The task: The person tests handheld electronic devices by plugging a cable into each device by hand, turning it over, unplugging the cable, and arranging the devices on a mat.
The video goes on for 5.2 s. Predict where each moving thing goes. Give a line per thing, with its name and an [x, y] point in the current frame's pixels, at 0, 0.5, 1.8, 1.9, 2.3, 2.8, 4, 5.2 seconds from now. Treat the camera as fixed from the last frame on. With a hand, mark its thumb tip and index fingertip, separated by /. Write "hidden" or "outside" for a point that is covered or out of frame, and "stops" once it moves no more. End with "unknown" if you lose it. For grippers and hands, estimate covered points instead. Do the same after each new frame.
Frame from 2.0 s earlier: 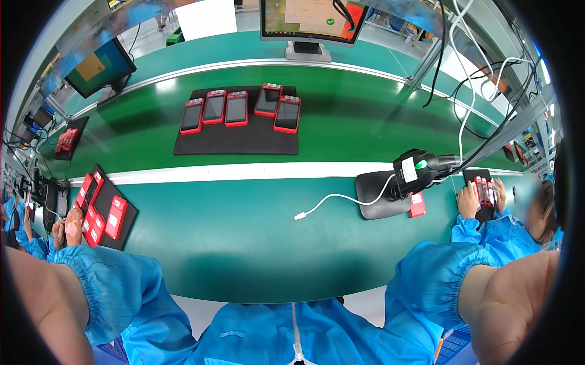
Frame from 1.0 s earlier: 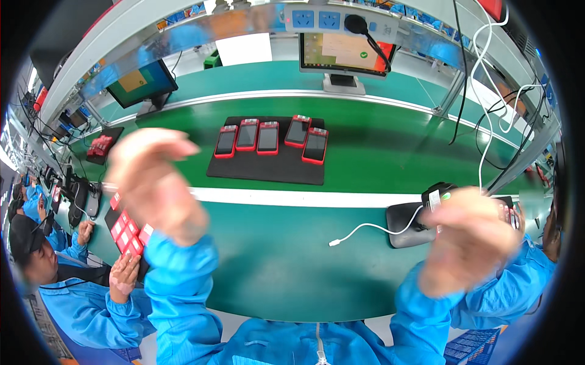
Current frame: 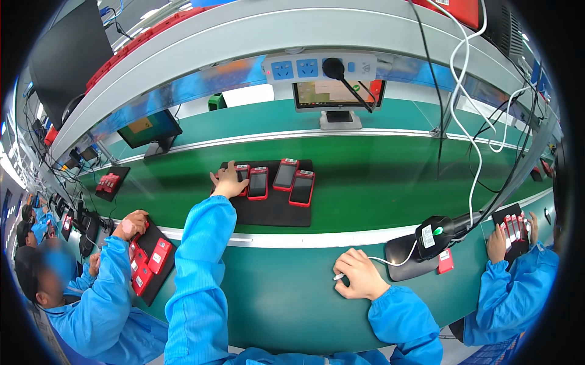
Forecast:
white USB cable: [382, 261] [381, 263] [386, 283] [386, 282] [387, 283] [399, 292] [440, 298] [421, 295]
black mat: [263, 203] [263, 203] [263, 203] [263, 203] [263, 203] [263, 203] [238, 206] [273, 268]
red handheld device: [240, 179] [236, 169] [308, 258] [306, 259] [306, 262] [326, 268] [399, 258] [357, 279]
left hand: [249, 183]/[231, 162] [244, 173]/[222, 150] [308, 255]/[285, 237] [307, 255]/[284, 238] [312, 255]/[289, 239] [315, 257]/[316, 239] [235, 226]/[250, 223] [292, 303]/[313, 292]
right hand: [342, 280]/[340, 274] [334, 270]/[332, 260] [326, 280]/[334, 287] [326, 280]/[333, 286] [327, 281]/[333, 286] [342, 263]/[323, 264] [387, 270]/[410, 265] [357, 290]/[376, 280]

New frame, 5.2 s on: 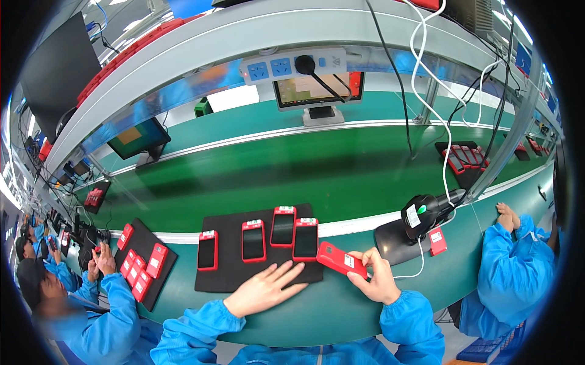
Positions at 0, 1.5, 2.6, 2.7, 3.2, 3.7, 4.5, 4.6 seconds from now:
white USB cable: [414, 276] [385, 265] [390, 267] [389, 267] [385, 266] [392, 264] stops
black mat: [259, 255] [270, 278] stops
red handheld device: [343, 261] [301, 269] [297, 271] [297, 271] [226, 232] [233, 261] [242, 262] [242, 262]
red handheld device: [283, 226] [283, 226] [283, 226] [283, 226] [283, 226] [283, 226] [297, 254] [297, 253]
left hand: [284, 293]/[303, 280] [312, 288]/[283, 261] [313, 286]/[285, 259] [312, 285]/[284, 257] [228, 230]/[212, 210] [244, 255]/[242, 241] [286, 282]/[297, 234] [285, 279]/[300, 231]
right hand: [347, 275]/[365, 263] [318, 288]/[330, 272] [325, 286]/[335, 272] [325, 286]/[335, 272] [327, 284]/[325, 255] [332, 268]/[334, 254] [336, 259]/[339, 249] [338, 257]/[338, 248]

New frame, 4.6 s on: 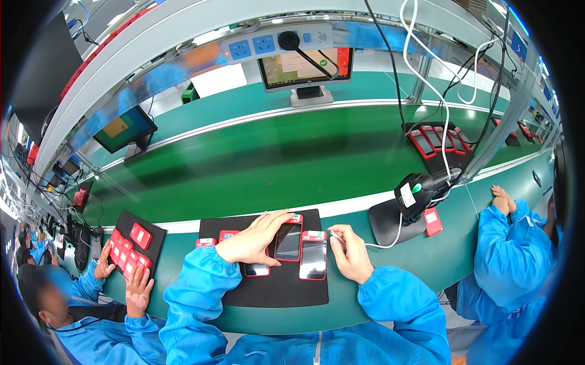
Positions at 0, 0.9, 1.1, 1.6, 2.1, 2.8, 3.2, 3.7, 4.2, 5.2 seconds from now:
white USB cable: [386, 246] [383, 245] [383, 246] [383, 245] [395, 257] [434, 261] [433, 262] [417, 259] [388, 255] [384, 251]
red handheld device: [289, 237] [301, 223] [303, 224] [301, 225] [315, 239] [375, 225] [377, 220] [344, 244] [308, 247] [295, 252]
red handheld device: [313, 255] [313, 255] [313, 255] [313, 255] [313, 255] [313, 255] [322, 247] [316, 239] stops
left hand: [279, 264]/[292, 213] [312, 249]/[272, 206] [314, 249]/[276, 210] [313, 248]/[276, 215] [326, 265]/[292, 227] [325, 284]/[313, 240] [322, 270]/[307, 234] [309, 262]/[287, 230] [288, 261]/[273, 226] [285, 262]/[263, 233]
right hand: [332, 240]/[332, 230] [324, 248]/[327, 249] [325, 248]/[328, 251] [323, 247]/[325, 247] [334, 243]/[314, 234] [374, 245]/[392, 236] [374, 240]/[393, 232] [346, 265]/[365, 249] [316, 266]/[330, 250] [311, 271]/[321, 258]

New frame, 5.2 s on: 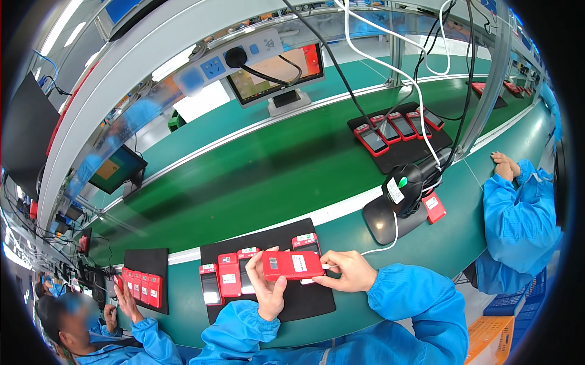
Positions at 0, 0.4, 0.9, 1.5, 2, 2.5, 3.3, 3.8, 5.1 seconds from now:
white USB cable: [386, 248] [385, 248] [386, 248] [386, 249] [378, 247] [387, 244] [386, 243] [383, 243] [395, 255]
red handheld device: [292, 266] [293, 265] [293, 266] [292, 267] [278, 262] [276, 270] [265, 257] stops
red handheld device: [307, 247] [307, 247] [307, 247] [307, 247] [307, 247] [307, 247] [308, 260] [298, 239] [299, 258]
left hand: [285, 276]/[259, 252] [285, 276]/[261, 253] [288, 278]/[261, 254] [288, 278]/[261, 255] [265, 268]/[248, 247] [271, 255]/[276, 239] [307, 285]/[304, 229] [310, 260]/[269, 226] [329, 274]/[287, 245]
right hand: [315, 281]/[323, 266] [315, 281]/[323, 267] [315, 282]/[322, 267] [316, 282]/[321, 268] [318, 287]/[311, 259] [323, 264]/[321, 252] [326, 254]/[330, 245] [327, 254]/[334, 257] [331, 251]/[311, 251]

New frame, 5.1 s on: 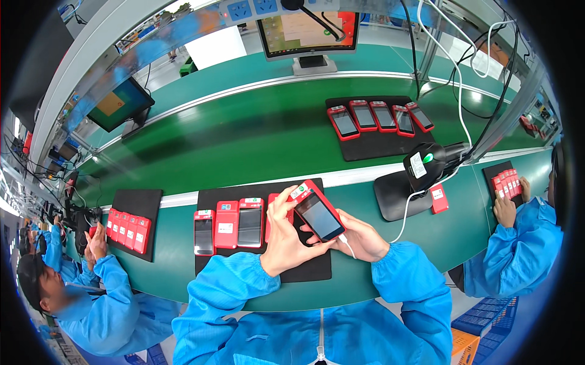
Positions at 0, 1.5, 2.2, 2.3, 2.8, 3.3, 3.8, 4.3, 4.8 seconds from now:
white USB cable: [400, 234] [428, 239] [401, 227] [402, 229] [403, 230] [407, 227] stops
red handheld device: [316, 212] [356, 206] [320, 218] [322, 218] [316, 216] [323, 215] [335, 191] [340, 193] [327, 225]
left hand: [331, 239]/[299, 199] [335, 268]/[343, 245] [320, 227]/[301, 197] [321, 229]/[303, 198] [319, 229]/[295, 199] [325, 240]/[291, 187] [314, 273]/[319, 221] [324, 280]/[319, 246] [320, 233]/[295, 204]
right hand: [339, 215]/[317, 212] [357, 227]/[379, 212] [332, 236]/[345, 216] [332, 240]/[346, 218] [330, 236]/[343, 215] [335, 235]/[336, 205] [353, 204]/[338, 199] [358, 205]/[338, 204] [339, 239]/[340, 214]

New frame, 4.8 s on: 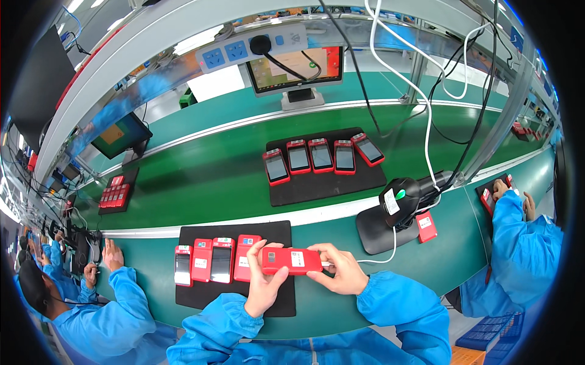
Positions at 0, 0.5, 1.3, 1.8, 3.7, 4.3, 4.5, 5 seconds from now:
white USB cable: [383, 262] [378, 262] [382, 259] [381, 259] [387, 249] [379, 257] stops
black mat: [236, 270] [236, 270] [236, 270] [236, 270] [276, 271] stops
red handheld device: [292, 261] [283, 267] [274, 265] [273, 252] [327, 259] stops
red handheld device: [183, 266] [183, 266] [183, 266] [183, 266] [210, 269] [202, 252] [232, 243] [266, 258]
left hand: [288, 269]/[264, 239] [284, 268]/[255, 248] [295, 248]/[296, 232] [301, 277]/[306, 258] [240, 283]/[206, 242] [218, 250]/[195, 216] [243, 236]/[226, 211] [275, 256]/[257, 235]
right hand: [308, 275]/[310, 250] [309, 286]/[318, 264] [318, 267]/[317, 253] [315, 268]/[314, 255] [330, 245]/[330, 235] [317, 262]/[321, 257] [318, 261]/[318, 254] [316, 267]/[317, 262]

